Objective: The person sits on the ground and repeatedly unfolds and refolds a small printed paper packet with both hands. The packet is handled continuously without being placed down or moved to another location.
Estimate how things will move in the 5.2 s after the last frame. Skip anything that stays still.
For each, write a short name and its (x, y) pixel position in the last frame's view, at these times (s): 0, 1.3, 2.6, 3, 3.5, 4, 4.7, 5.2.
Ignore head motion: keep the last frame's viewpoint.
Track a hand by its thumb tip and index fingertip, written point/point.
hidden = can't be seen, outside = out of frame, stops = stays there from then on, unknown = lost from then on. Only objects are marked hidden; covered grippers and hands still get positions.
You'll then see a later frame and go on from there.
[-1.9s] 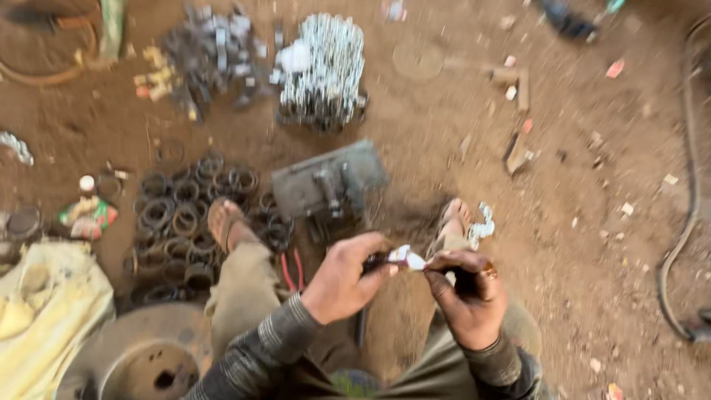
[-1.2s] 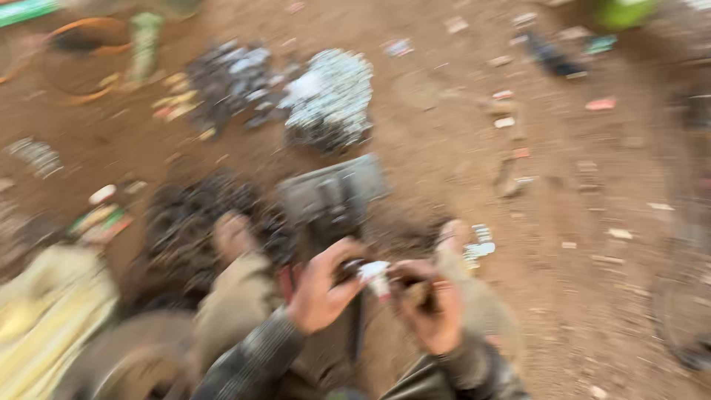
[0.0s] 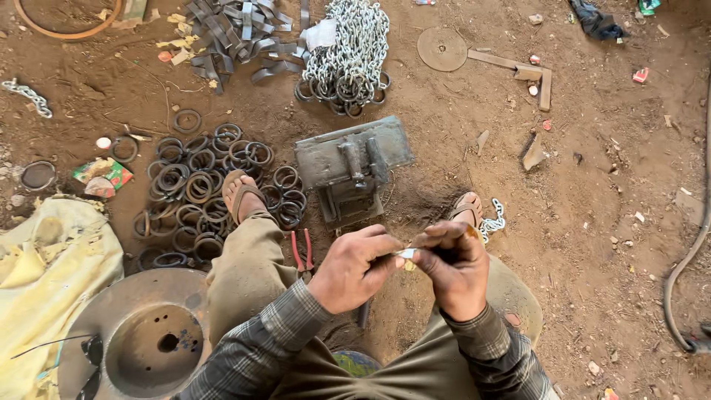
small printed paper packet: (405, 254) (402, 249) (395, 252) (398, 250) (384, 237) (387, 238) (402, 238) (399, 244)
torn white paper scrap: hidden hidden hidden (415, 255) (515, 143) (383, 58) stops
left hand: (401, 263)/(400, 253) (385, 261)/(386, 243) (385, 262)/(385, 246) (389, 257)/(383, 244) (378, 244)/(375, 227) (373, 254)/(380, 231) (384, 246)/(384, 234) (382, 248)/(384, 234)
right hand: (417, 257)/(430, 236) (425, 245)/(439, 227) (406, 250)/(414, 221) (414, 244)/(424, 215) (493, 211)/(535, 182) (397, 255)/(412, 207) (403, 252)/(417, 215) (407, 247)/(408, 211)

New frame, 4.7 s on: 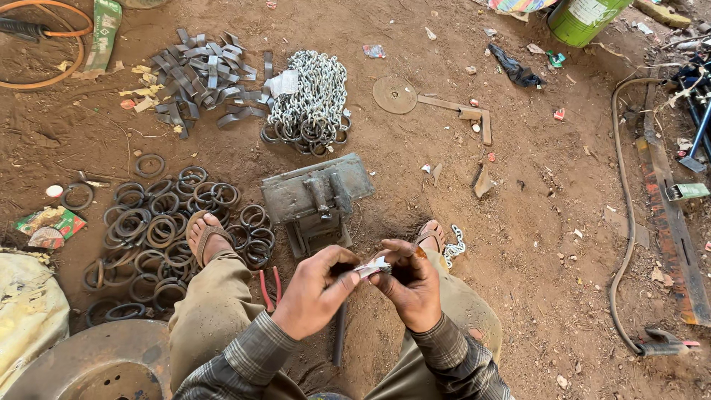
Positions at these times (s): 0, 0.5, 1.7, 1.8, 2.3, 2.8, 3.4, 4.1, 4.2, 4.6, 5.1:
small printed paper packet: (372, 267) (370, 273) (368, 262) (365, 261) (360, 260) (356, 258) (357, 261) (365, 245) (365, 245) (365, 245) (365, 252)
left hand: (355, 276)/(355, 264) (354, 278)/(355, 265) (362, 269)/(362, 270) (359, 270)/(359, 267) (358, 277)/(362, 257) (358, 278)/(359, 262) (360, 280)/(360, 265) (350, 272)/(367, 250) (347, 276)/(365, 250) (348, 276)/(365, 252) (340, 273)/(359, 249)
right hand: (374, 281)/(384, 245) (377, 275)/(376, 242) (370, 281)/(382, 242) (374, 286)/(380, 246) (398, 278)/(414, 251) (373, 287)/(394, 250) (375, 287)/(391, 251) (388, 276)/(406, 247) (390, 273)/(408, 245) (392, 271)/(407, 242) (389, 275)/(397, 249)

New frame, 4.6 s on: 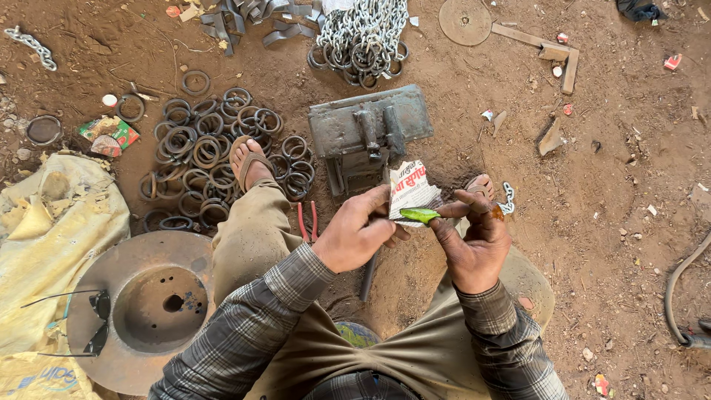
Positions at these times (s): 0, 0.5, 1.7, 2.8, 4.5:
small printed paper packet: (410, 191) (408, 199) (403, 221) (401, 219) (405, 192)
folded green leaf: (419, 214) (414, 224) (388, 241) (388, 238) hidden
left hand: (389, 222)/(409, 199) (381, 217)/(403, 195) (370, 242)/(397, 181) (375, 235)/(393, 173) (371, 204)/(398, 157)
right hand: (434, 223)/(457, 194) (430, 226)/(443, 200) (408, 239)/(415, 208) (406, 237)/(414, 208) outside

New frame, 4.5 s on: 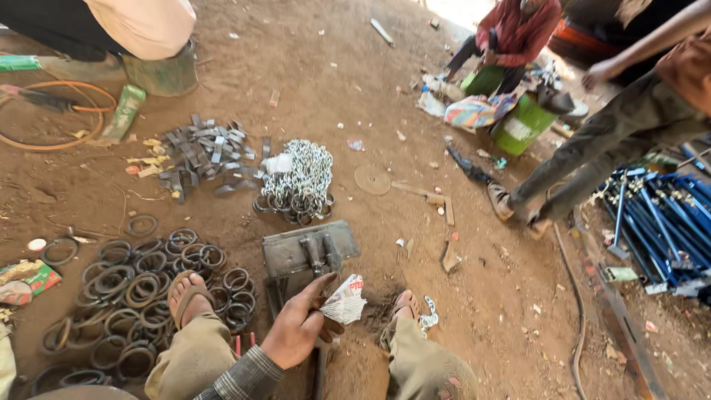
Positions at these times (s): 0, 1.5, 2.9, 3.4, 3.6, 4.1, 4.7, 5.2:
small printed paper packet: (344, 301) (360, 316) (346, 323) stops
left hand: (317, 315)/(336, 273) (339, 316)/(338, 306) (337, 303)/(351, 300) (330, 308)/(348, 298) (345, 307)/(348, 289) (347, 309)/(347, 302) stops
right hand: outside (374, 307)/(382, 282) (363, 307)/(361, 298) (356, 311)/(359, 299) (363, 308)/(368, 300) (361, 313)/(366, 307) (363, 319)/(365, 313) (362, 324)/(364, 317)

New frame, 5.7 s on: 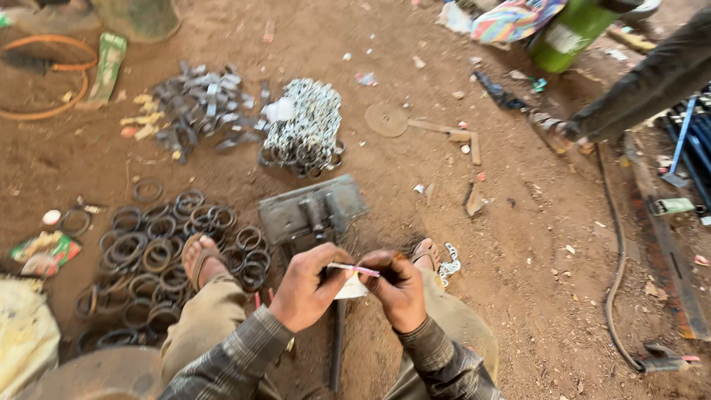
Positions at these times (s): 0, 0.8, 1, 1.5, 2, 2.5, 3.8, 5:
small printed paper packet: (351, 279) (353, 267) (355, 265) stops
right hand: (362, 276)/(362, 269) (364, 273)/(363, 256) (366, 264)/(369, 252) (368, 266)/(367, 255) (368, 270)/(370, 258) (367, 269)/(366, 260) (366, 269)/(367, 260) (365, 270)/(367, 265)

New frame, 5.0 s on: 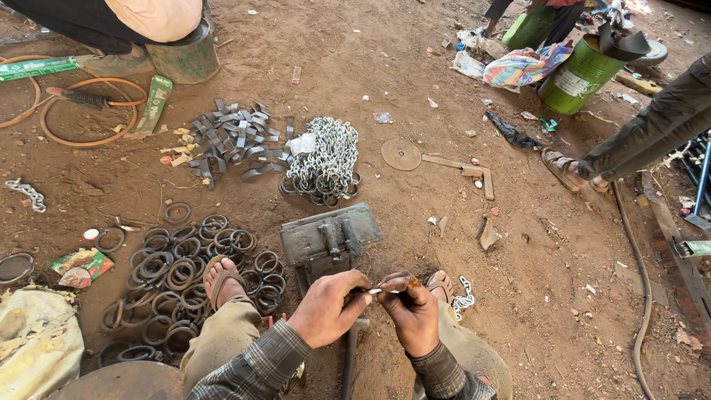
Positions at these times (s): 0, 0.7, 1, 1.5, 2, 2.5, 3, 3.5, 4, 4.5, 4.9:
left hand: (368, 298)/(365, 288) (363, 292)/(363, 286) (362, 290)/(362, 287) (359, 285)/(359, 282) (358, 285)/(360, 282) (358, 286)/(359, 282) (360, 287)/(360, 280) (364, 292)/(362, 284) (364, 289)/(359, 282) (364, 284)/(364, 271) (364, 294)/(366, 261)
right hand: (380, 296)/(382, 291) (381, 297)/(382, 288) (381, 294)/(383, 289) (385, 293)/(386, 281) (384, 294)/(385, 283) (383, 294)/(382, 283) (385, 291)/(386, 281) (376, 296)/(376, 289) (373, 295)/(372, 291) (371, 288)/(369, 278) (375, 286)/(373, 272)

